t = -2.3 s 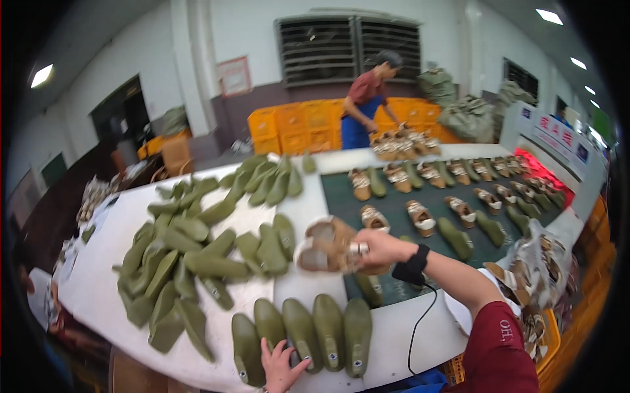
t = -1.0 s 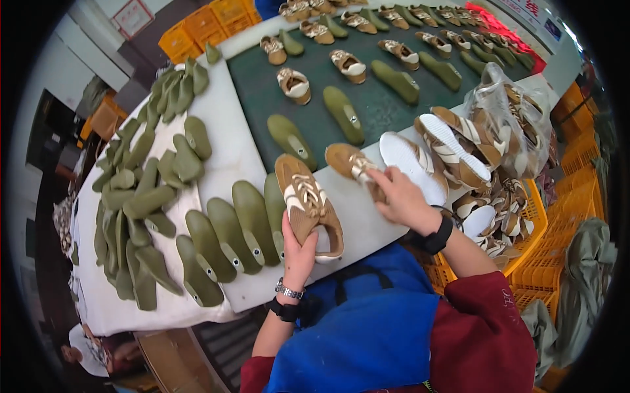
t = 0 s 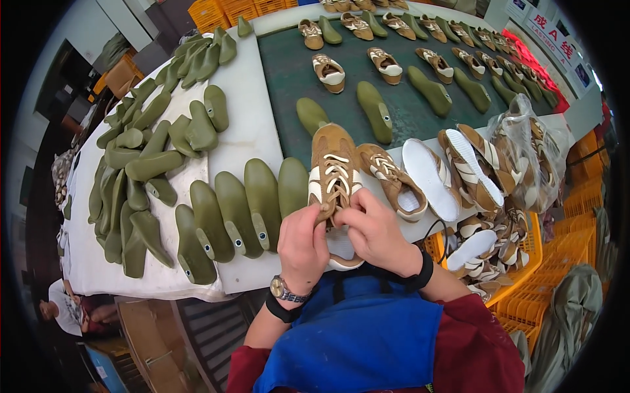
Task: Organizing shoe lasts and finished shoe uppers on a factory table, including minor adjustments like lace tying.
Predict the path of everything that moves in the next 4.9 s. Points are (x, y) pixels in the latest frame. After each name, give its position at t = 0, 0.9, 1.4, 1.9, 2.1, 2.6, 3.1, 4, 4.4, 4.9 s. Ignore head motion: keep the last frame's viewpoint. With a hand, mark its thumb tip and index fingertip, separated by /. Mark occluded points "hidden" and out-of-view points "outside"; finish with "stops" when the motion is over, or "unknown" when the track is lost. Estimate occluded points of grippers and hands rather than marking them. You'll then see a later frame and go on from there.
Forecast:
brown sneaker upper with white stripes: (335, 187) (325, 209) (341, 208) (340, 196) (329, 188) (329, 188) (329, 188) (333, 207) (345, 204) (321, 247)
brown sneaker upper with white stripes: (392, 181) (392, 181) (386, 179) (386, 186) (367, 201) (362, 193) (361, 194) (371, 197) (365, 185) (365, 185)
brown sneaker upper with white sole: (433, 179) (433, 179) (433, 179) (433, 179) (433, 179) (433, 179) (433, 179) (433, 179) (414, 183) (320, 171)
left hand: (316, 219)/(309, 200) (321, 247)/(333, 242) (330, 221)/(334, 202) (360, 219)/(359, 199) (367, 220)/(364, 188) (351, 218)/(348, 187) (342, 218)/(351, 186) (336, 242)/(335, 207) (347, 232)/(347, 202) (352, 204)/(324, 172)
right hand: (350, 226)/(340, 221) (365, 207)/(374, 177) (400, 222)/(398, 211) (399, 197)/(399, 174) (380, 208)/(377, 184) (376, 214)/(364, 202) (371, 221)/(365, 218) (387, 216)/(381, 187) (419, 213)/(430, 186) (355, 255)/(345, 232)

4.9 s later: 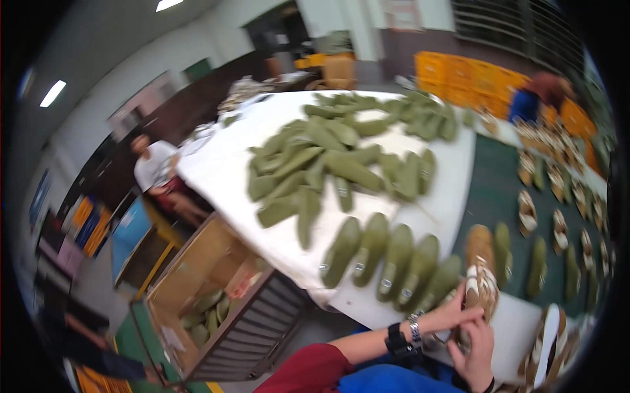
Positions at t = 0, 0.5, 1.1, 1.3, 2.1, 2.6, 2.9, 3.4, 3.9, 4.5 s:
brown sneaker upper with white sole: (479, 275) (442, 271) (458, 267) (464, 270) (453, 273) (440, 281) (440, 284) (442, 295) (440, 297) (443, 319)
left hand: (481, 310)/(475, 277) (447, 312)/(430, 264) (433, 284)/(437, 274) (436, 295)/(441, 281) (431, 296)/(439, 283) (423, 307)/(426, 293) (424, 319)/(426, 311) (427, 316)/(431, 303) (431, 313)/(430, 302) (438, 326)/(442, 316)
right hand: (453, 345)/(467, 325) (452, 311)/(453, 291) (456, 297)/(456, 281) (455, 304)/(456, 288) (447, 294)/(449, 286) (431, 299)/(430, 294) (436, 300)/(432, 304) (434, 306)/(437, 303) (431, 318)/(434, 308) (446, 323)/(445, 317)

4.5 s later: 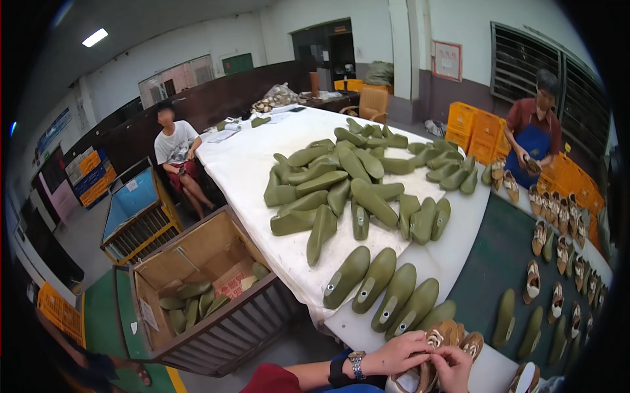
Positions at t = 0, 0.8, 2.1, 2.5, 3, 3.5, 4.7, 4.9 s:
brown sneaker upper with white sole: (433, 352) (445, 351) (477, 316) (479, 323) (482, 328) (482, 325) (452, 312) (487, 318)
left hand: (426, 358)/(432, 350) (423, 349)/(425, 345) (439, 329)/(451, 323) (445, 338)/(450, 334) (447, 329)/(465, 314) (434, 321)/(449, 308) (418, 309)/(446, 289) (437, 316)/(464, 296)
right hand: (434, 357)/(434, 352) (438, 347)/(442, 340) (456, 342)/(468, 334) (462, 340)/(472, 333) (464, 341)/(479, 325) (475, 341)/(485, 327) unknown

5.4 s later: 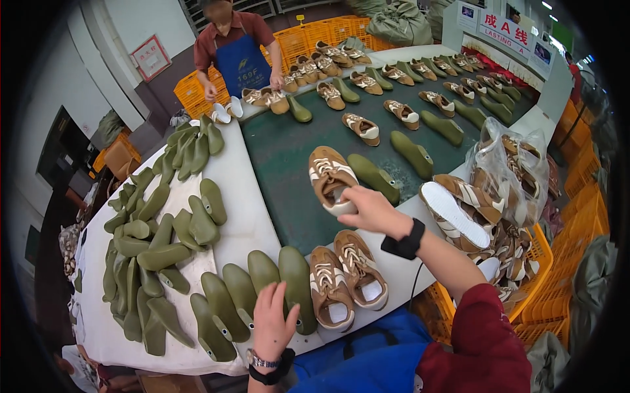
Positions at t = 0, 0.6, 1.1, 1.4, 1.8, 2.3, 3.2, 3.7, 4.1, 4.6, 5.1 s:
brown sneaker upper with white stripes: (331, 288) (331, 288) (331, 288) (331, 288) (331, 288) (331, 288) (331, 288) (360, 273) (332, 263) (303, 284) (307, 285)
brown sneaker upper with white stripes: (361, 268) (361, 268) (353, 264) (371, 253) (380, 260) (380, 260) (387, 251) (374, 256) (333, 269) stops
brown sneaker upper with white sole: (334, 180) (321, 157) (333, 150) stops
green plastic shoe last: (297, 288) (297, 288) (297, 288) (297, 288) (300, 274) (279, 195) (308, 187) stops
left hand: (297, 309)/(283, 283) (305, 326)/(289, 303) (299, 307)/(273, 287) (299, 305)/(276, 291) (297, 307)/(284, 292) (313, 325)/(284, 309) (303, 319)/(276, 303) (358, 301)/(351, 284) (352, 282)/(345, 264) (309, 307)/(292, 295) (313, 304)/(300, 292)
right hand: (344, 217)/(344, 202) (336, 179)/(329, 165) (357, 314)/(345, 288) (370, 300)/(362, 278) (310, 320)/(305, 305) (290, 201)/(288, 197) (389, 274)/(390, 267) (380, 260)/(382, 250) (357, 283)/(348, 271) (337, 279)/(320, 276) (319, 296)/(317, 287)

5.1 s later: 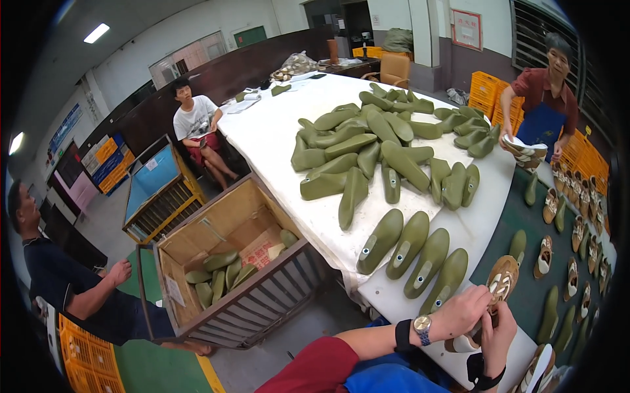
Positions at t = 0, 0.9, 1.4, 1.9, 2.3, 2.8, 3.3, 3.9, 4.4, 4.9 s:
brown sneaker upper with white stripes: (492, 298) (491, 297) (493, 294) (513, 233) stops
brown sneaker upper with white stripes: hidden (426, 191) (426, 191) (426, 191) (429, 190) (449, 204) (522, 218) (491, 329) (490, 329) (503, 342)
brown sneaker upper with white stripes: hidden (453, 204) (453, 204) (453, 204) (453, 204) (468, 209) (553, 220) hidden hidden (495, 370)
brown sneaker upper with white sole: hidden (489, 224) (489, 224) (489, 224) (488, 219) (472, 228) (558, 261) (505, 357) (507, 356) (523, 356)
left hand: (481, 310)/(488, 296) (467, 307)/(483, 306) (479, 300)/(492, 295) (413, 245)/(430, 224) (414, 196)/(424, 183) (450, 194)/(450, 200) (516, 203)/(517, 199) (492, 317)/(491, 324) (491, 317)/(490, 325) (505, 333)/(503, 342)
right hand: (487, 311)/(494, 305) (494, 313)/(509, 301) (468, 344)/(483, 329) (514, 247)/(518, 238) (463, 237)/(478, 227) (458, 217)/(455, 214) (530, 249)/(535, 219) (498, 352)/(491, 348) (489, 368)/(507, 362) (503, 371)/(518, 369)

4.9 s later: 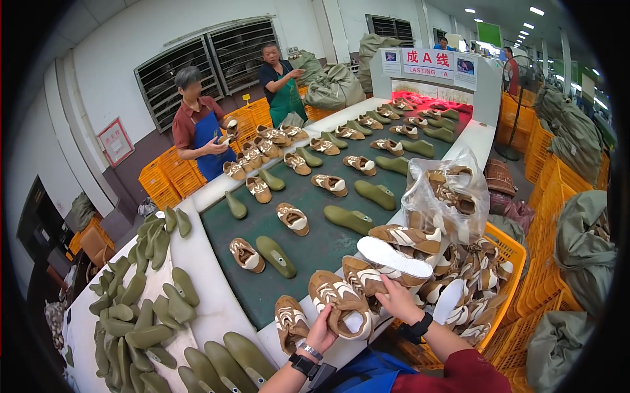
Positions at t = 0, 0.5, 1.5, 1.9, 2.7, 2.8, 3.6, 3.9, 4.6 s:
brown sneaker upper with white stripes: (291, 323) (291, 323) (303, 316) (313, 317) (304, 308) stops
brown sneaker upper with white stripes: (340, 305) (314, 307) (292, 339) (289, 337) (288, 350) (288, 352) (290, 339) (287, 329) (316, 341)
brown sneaker upper with white stripes: (372, 307) (345, 297) (344, 304) stops
left hand: (329, 304)/(342, 301) (299, 309)/(312, 305) (276, 338)/(290, 330) (273, 341)/(284, 334) (278, 348)/(282, 339) (280, 347)/(282, 339) (266, 343)/(260, 341) (299, 353)/(278, 335) (293, 342)/(291, 327)
right hand: (377, 297)/(382, 277) (354, 326)/(350, 305) (320, 349)/(314, 336) (329, 345)/(325, 332) (316, 349)/(295, 339) (315, 350)/(296, 339) (309, 338)/(296, 327) (297, 341)/(288, 329) (372, 292)/(369, 283)

